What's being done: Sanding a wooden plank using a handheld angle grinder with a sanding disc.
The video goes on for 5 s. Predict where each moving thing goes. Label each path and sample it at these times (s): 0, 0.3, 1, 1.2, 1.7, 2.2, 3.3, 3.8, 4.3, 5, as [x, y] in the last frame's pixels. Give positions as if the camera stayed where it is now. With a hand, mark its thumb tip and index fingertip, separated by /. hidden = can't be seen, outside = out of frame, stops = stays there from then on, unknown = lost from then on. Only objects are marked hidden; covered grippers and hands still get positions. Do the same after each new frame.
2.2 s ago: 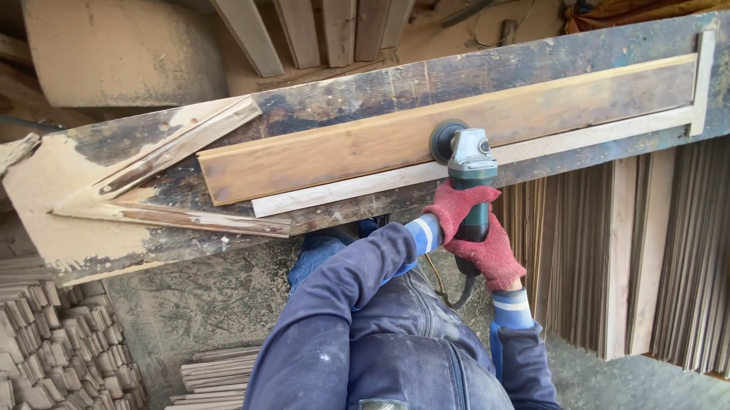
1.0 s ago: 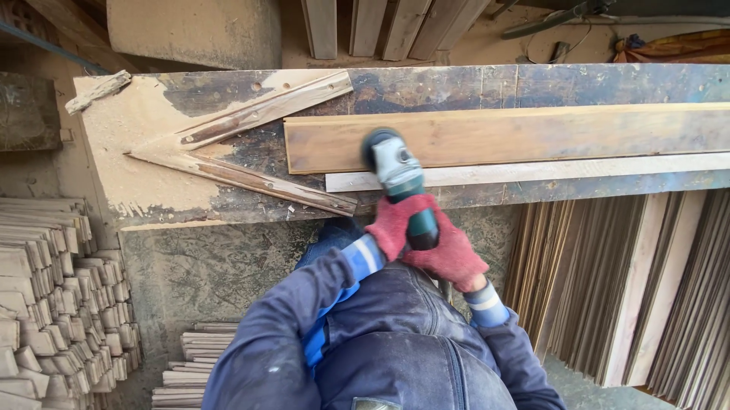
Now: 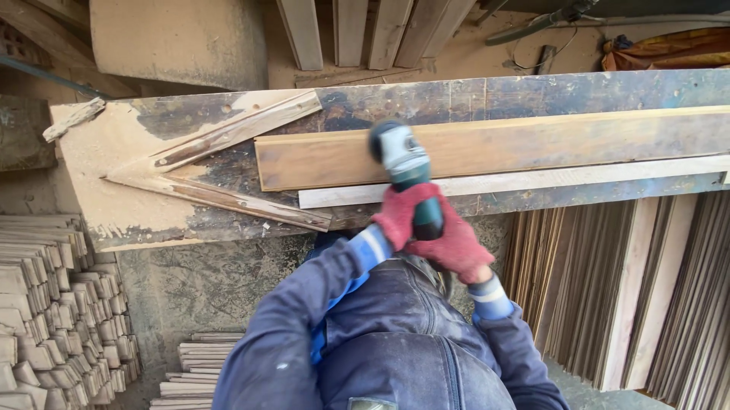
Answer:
teal and silver angle grinder: [409, 173] [502, 172] [403, 175] [367, 180] [289, 192] [313, 192] [465, 171] [330, 178] [325, 187] [369, 179]
left hand: [441, 188]/[430, 181] [519, 190]/[502, 180] [425, 188]/[412, 181] [393, 190]/[382, 185] [319, 191]/[314, 191] [343, 195]/[337, 192] [485, 185]/[468, 175] [362, 180]/[352, 178] [356, 193]/[349, 190] [396, 187]/[389, 183]
right hand: [401, 247]/[426, 196] [465, 235]/[489, 217] [383, 247]/[407, 217] [351, 254]/[373, 218] [294, 272]/[317, 220] [306, 269]/[334, 219] [431, 237]/[455, 214] [327, 258]/[349, 207] [314, 270]/[340, 224] [364, 251]/[392, 199]

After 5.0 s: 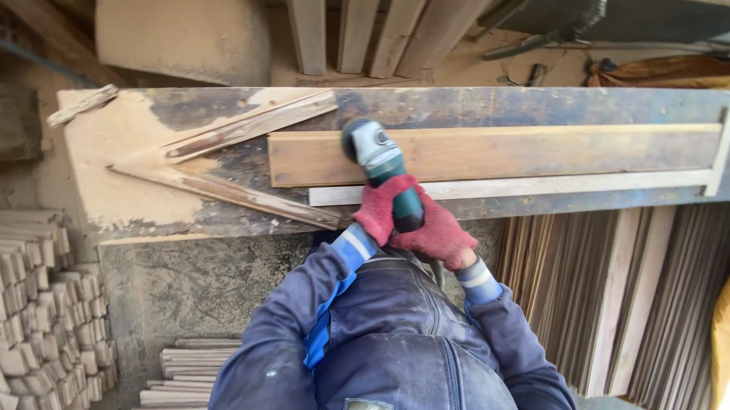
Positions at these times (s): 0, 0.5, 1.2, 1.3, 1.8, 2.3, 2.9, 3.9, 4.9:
teal and silver angle grinder: [387, 171] [545, 168] [388, 173] [358, 173] [317, 180] [317, 201] [313, 207] [318, 188] [326, 182]
left hand: [414, 179]/[404, 176] [559, 186]/[541, 176] [418, 180]/[404, 177] [389, 178]/[377, 177] [348, 183]/[341, 180] [346, 201]/[340, 199] [347, 204]/[340, 200] [347, 187]/[340, 188] [355, 192]/[345, 187]
right hand: [384, 241]/[408, 191] [503, 229]/[524, 214] [381, 251]/[399, 208] [356, 253]/[374, 208] [318, 258]/[339, 204] [332, 274]/[345, 214] [329, 274]/[342, 218] [328, 261]/[346, 211] [322, 259]/[345, 210]

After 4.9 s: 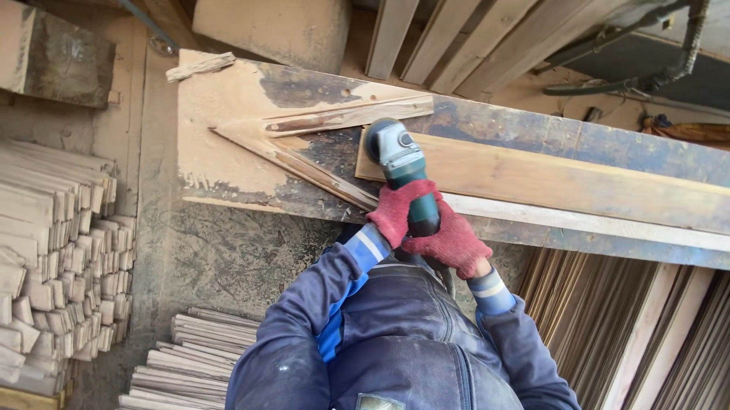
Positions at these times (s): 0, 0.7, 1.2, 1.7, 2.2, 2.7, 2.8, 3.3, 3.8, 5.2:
teal and silver angle grinder: [406, 172] [438, 179] [406, 197] [510, 192] [416, 177] [487, 182] [465, 176] [441, 169] [668, 214] [618, 231]
left hand: [433, 186]/[418, 181] [461, 195]/[446, 185] [435, 203]/[427, 199] [526, 212]/[511, 201] [449, 180]/[429, 180] [508, 203]/[490, 194] [490, 197]/[476, 191] [465, 177]/[452, 175] [686, 235]/[659, 222] [638, 250]/[611, 236]
right hand: [394, 247]/[419, 203] [410, 250]/[434, 224] [406, 264]/[428, 209] [463, 248]/[491, 232] [414, 245]/[438, 190] [456, 243]/[489, 207] [436, 240]/[471, 198] [446, 235]/[465, 179] [630, 263]/[644, 247] [586, 286]/[601, 266]

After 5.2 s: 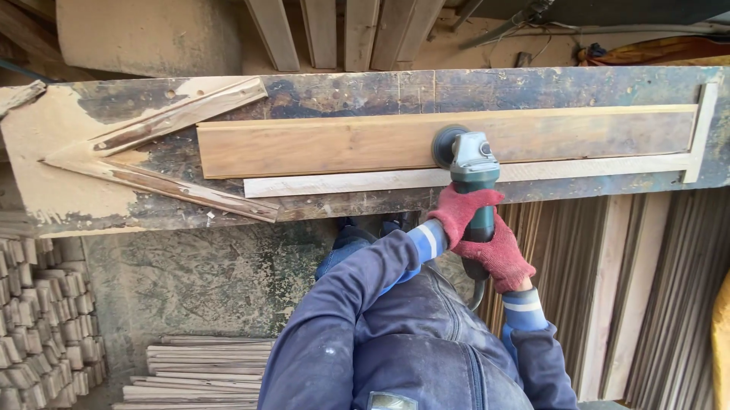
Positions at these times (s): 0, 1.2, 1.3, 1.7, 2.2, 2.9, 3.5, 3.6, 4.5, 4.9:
teal and silver angle grinder: [474, 181] [434, 177] [422, 177] [331, 171] [482, 148] [372, 138] [648, 150] [644, 147] [527, 137] [540, 140]
left hand: [496, 198]/[479, 187] [460, 189]/[446, 182] [452, 187]/[437, 182] [369, 170]/[364, 167] [504, 163]/[486, 158] [426, 149]/[422, 145] [661, 170]/[635, 158] [661, 169]/[634, 158] [558, 147]/[532, 144] [565, 155]/[540, 151]
right hand: [443, 246]/[465, 221] [412, 246]/[432, 218] [403, 245]/[424, 212] [351, 234]/[364, 181] [453, 208]/[478, 179] [389, 197]/[396, 149] [611, 201]/[628, 189] [610, 203]/[626, 189] [533, 201]/[542, 158] [536, 204]/[546, 167]

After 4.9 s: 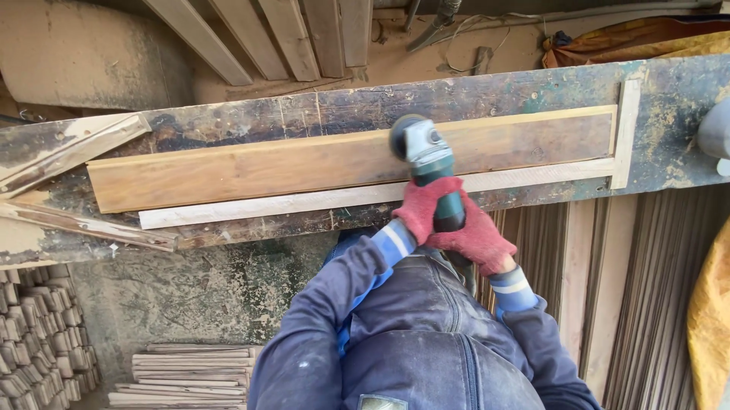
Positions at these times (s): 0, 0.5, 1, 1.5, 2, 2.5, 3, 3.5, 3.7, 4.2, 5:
teal and silver angle grinder: [432, 167] [431, 168] [517, 178] [401, 200] [484, 197] [439, 195] [371, 199] [413, 179] [350, 179] [471, 164] [373, 189]
left hand: [458, 182]/[443, 175] [463, 180]/[445, 174] [535, 196]/[519, 183] [437, 212]/[424, 202] [507, 215]/[493, 196] [469, 210]/[454, 197] [409, 194]/[395, 193] [440, 192]/[429, 184] [383, 183]/[376, 178] [499, 182]/[482, 170] [406, 199]/[395, 193]
right hand: [421, 239]/[442, 195] [425, 240]/[444, 195] [476, 241]/[500, 223] [395, 267]/[413, 227] [455, 260]/[476, 234] [425, 260]/[445, 230] [378, 262]/[392, 210] [400, 252]/[418, 215] [353, 249]/[368, 192] [452, 233]/[472, 200] [376, 262]/[393, 212]

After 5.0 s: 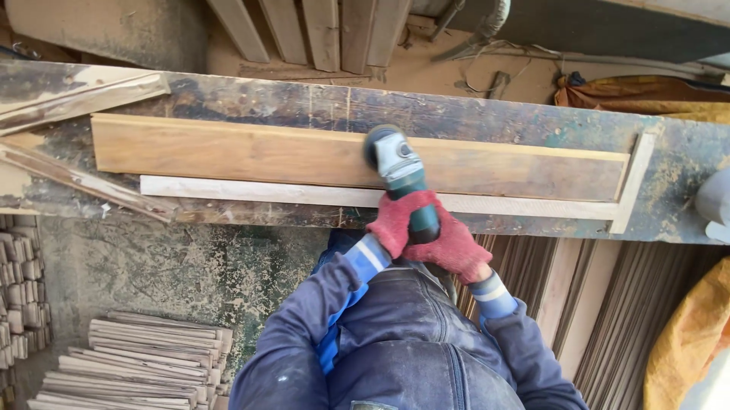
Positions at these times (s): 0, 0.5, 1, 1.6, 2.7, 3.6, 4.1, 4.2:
teal and silver angle grinder: [406, 182] [440, 187] [527, 198] [366, 179] [460, 186] [494, 188] [351, 168] [346, 167]
left hand: [440, 197]/[426, 189] [472, 203]/[455, 194] [546, 220]/[528, 205] [397, 182]/[384, 180] [491, 205]/[475, 194] [523, 207]/[503, 195] [379, 170]/[370, 165] [375, 164]/[364, 163]
right hand: [399, 256]/[420, 209] [426, 255]/[446, 214] [484, 259]/[507, 241] [371, 251]/[387, 190] [443, 254]/[462, 224] [469, 254]/[488, 229] [362, 238]/[373, 170] [357, 235]/[368, 168]

